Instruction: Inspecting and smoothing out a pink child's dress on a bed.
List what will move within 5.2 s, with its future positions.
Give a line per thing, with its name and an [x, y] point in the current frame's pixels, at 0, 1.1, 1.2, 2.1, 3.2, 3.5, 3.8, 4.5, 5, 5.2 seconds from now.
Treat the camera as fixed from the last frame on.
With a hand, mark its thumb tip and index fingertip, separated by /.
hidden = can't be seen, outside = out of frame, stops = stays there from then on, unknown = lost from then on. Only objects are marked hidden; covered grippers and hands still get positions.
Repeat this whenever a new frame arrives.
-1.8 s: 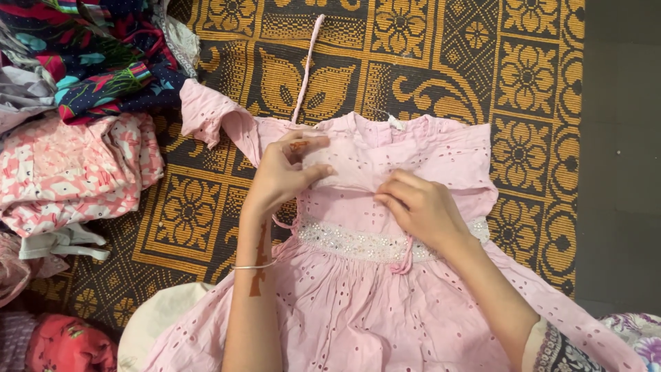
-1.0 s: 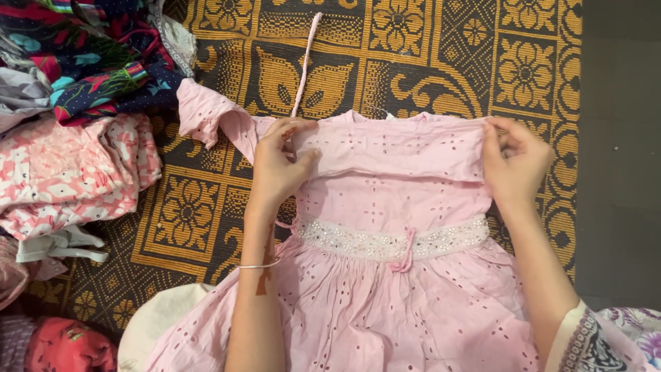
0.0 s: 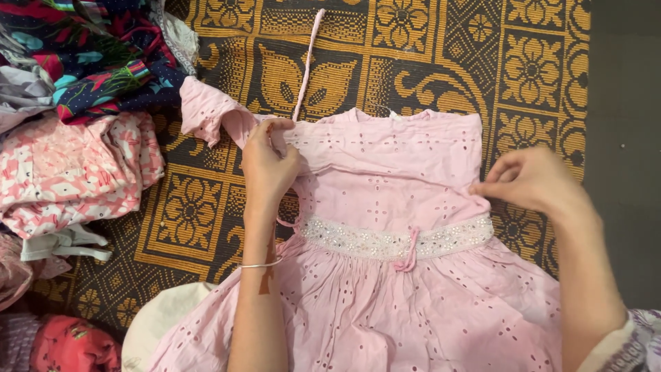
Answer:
left hand: [288, 148]/[288, 125] [281, 155]/[264, 128] [282, 138]/[271, 118] [376, 172]/[325, 130] [370, 167]/[329, 125] [365, 165]/[327, 125] [340, 148]/[330, 126] [306, 145]/[301, 132] [306, 140]/[302, 137] [306, 139]/[301, 137]
right hand: [477, 189]/[496, 186] [483, 203]/[501, 194] [482, 165]/[497, 157] [412, 165]/[428, 125] [472, 150]/[481, 150] [479, 147]/[484, 149] [491, 146]/[497, 149] [487, 162]/[502, 162] [487, 196]/[497, 181] [489, 195]/[492, 186]

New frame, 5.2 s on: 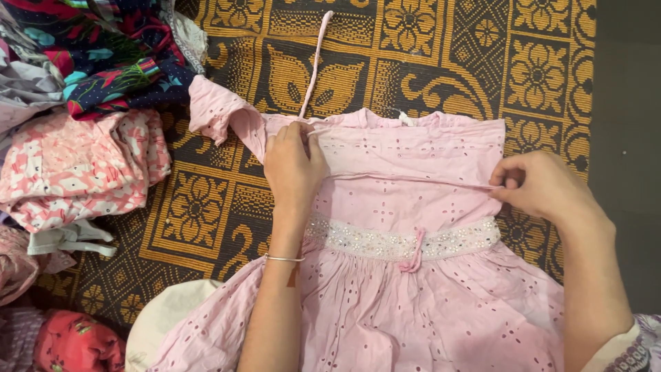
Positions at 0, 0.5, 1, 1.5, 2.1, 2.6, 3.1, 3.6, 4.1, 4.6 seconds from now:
left hand: [313, 136]/[308, 134] [317, 134]/[308, 123] [383, 170]/[369, 140] [387, 182]/[365, 138] [378, 183]/[370, 134] [372, 169]/[367, 161] [389, 154]/[385, 150] [384, 152]/[392, 142] [391, 156]/[392, 150] [396, 152]/[395, 149]
right hand: [495, 197]/[498, 188] [476, 156]/[482, 153] [419, 168]/[434, 136] [415, 168]/[444, 123] [413, 193]/[443, 124] [411, 180]/[416, 170] [408, 187]/[411, 180] [410, 192]/[415, 187] [408, 179]/[416, 174] [408, 183]/[415, 178]

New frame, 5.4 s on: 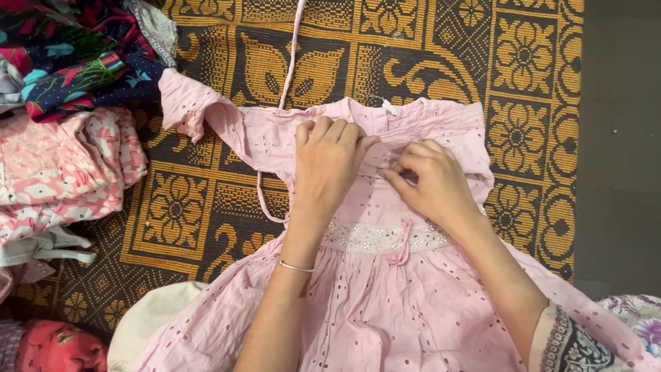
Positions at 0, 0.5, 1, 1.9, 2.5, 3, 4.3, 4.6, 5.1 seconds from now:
left hand: [375, 139]/[358, 138] [353, 138]/[353, 133] [356, 135]/[338, 133] [331, 129]/[321, 134] [289, 112]/[270, 116] [300, 119]/[297, 132] [379, 174]/[336, 125] [393, 183]/[338, 123] [313, 142]/[305, 133]
right hand: [383, 176]/[402, 176] [383, 176]/[402, 176] [383, 176]/[401, 177] [383, 175]/[402, 176] [383, 174]/[397, 169] [387, 177]/[397, 172] [392, 165]/[404, 122] [434, 143]/[454, 105] [478, 128]/[482, 121]

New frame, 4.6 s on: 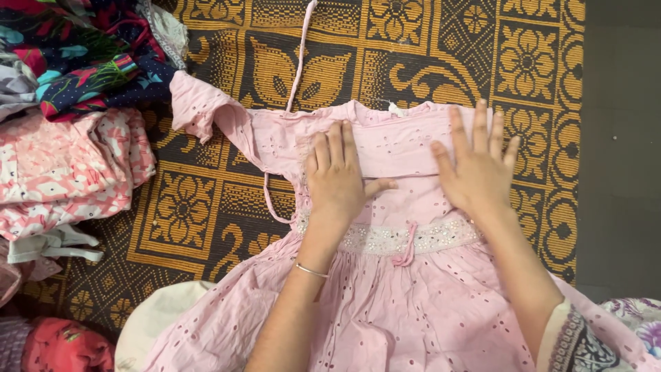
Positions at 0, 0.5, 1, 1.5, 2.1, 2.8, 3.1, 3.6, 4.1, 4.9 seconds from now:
left hand: [394, 182]/[340, 122] [316, 141]/[308, 132] [308, 127]/[302, 121] [305, 122]/[298, 112] [348, 144]/[337, 118] [188, 116]/[198, 120] [145, 111]/[176, 89] [396, 167]/[405, 148] [382, 168]/[391, 158] [349, 125]/[356, 111]
right hand: [435, 143]/[456, 106] [479, 128]/[482, 121] [488, 123]/[494, 116] [484, 128]/[489, 119] [396, 164]/[392, 127] [402, 168]/[399, 132] [402, 167]/[400, 131] [462, 131]/[445, 125] [479, 130]/[483, 125] [393, 180]/[397, 167]

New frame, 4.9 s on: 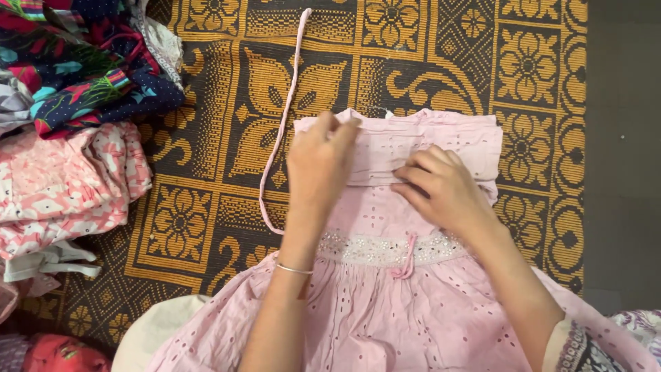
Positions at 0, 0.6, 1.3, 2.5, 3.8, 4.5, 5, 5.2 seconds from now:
left hand: [350, 134]/[356, 121] [387, 138]/[383, 128] [380, 125]/[377, 119] [405, 155]/[368, 107] [411, 167]/[367, 104] [412, 158]/[390, 121] [409, 172]/[365, 117] [411, 173]/[365, 116]
right hand: [395, 189]/[399, 176] [402, 189]/[402, 183] [406, 194]/[400, 189] [413, 164]/[436, 108] [409, 160]/[417, 119] [425, 161]/[426, 135] [421, 161]/[434, 119] [420, 164]/[435, 118]

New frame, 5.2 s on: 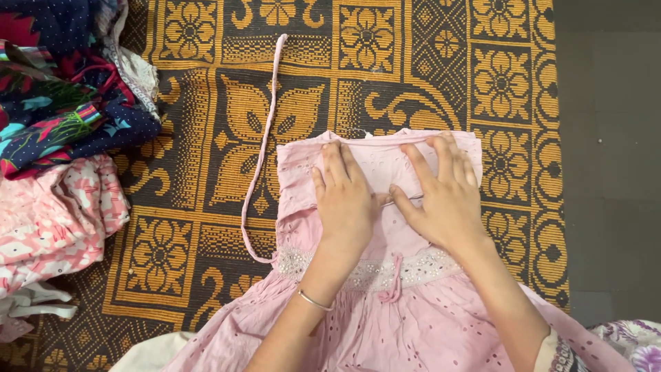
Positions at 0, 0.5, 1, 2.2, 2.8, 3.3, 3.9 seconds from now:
left hand: [388, 197]/[339, 144] [389, 209]/[340, 146] [337, 165]/[337, 160] [337, 173]/[337, 152] [321, 168]/[326, 160] [325, 174]/[327, 158] [319, 171]/[328, 158]
right hand: [395, 189]/[406, 145] [400, 209]/[404, 148] [382, 199]/[389, 187] [375, 213]/[377, 207] [348, 229]/[331, 209] [346, 209]/[341, 196] [340, 231]/[327, 220]

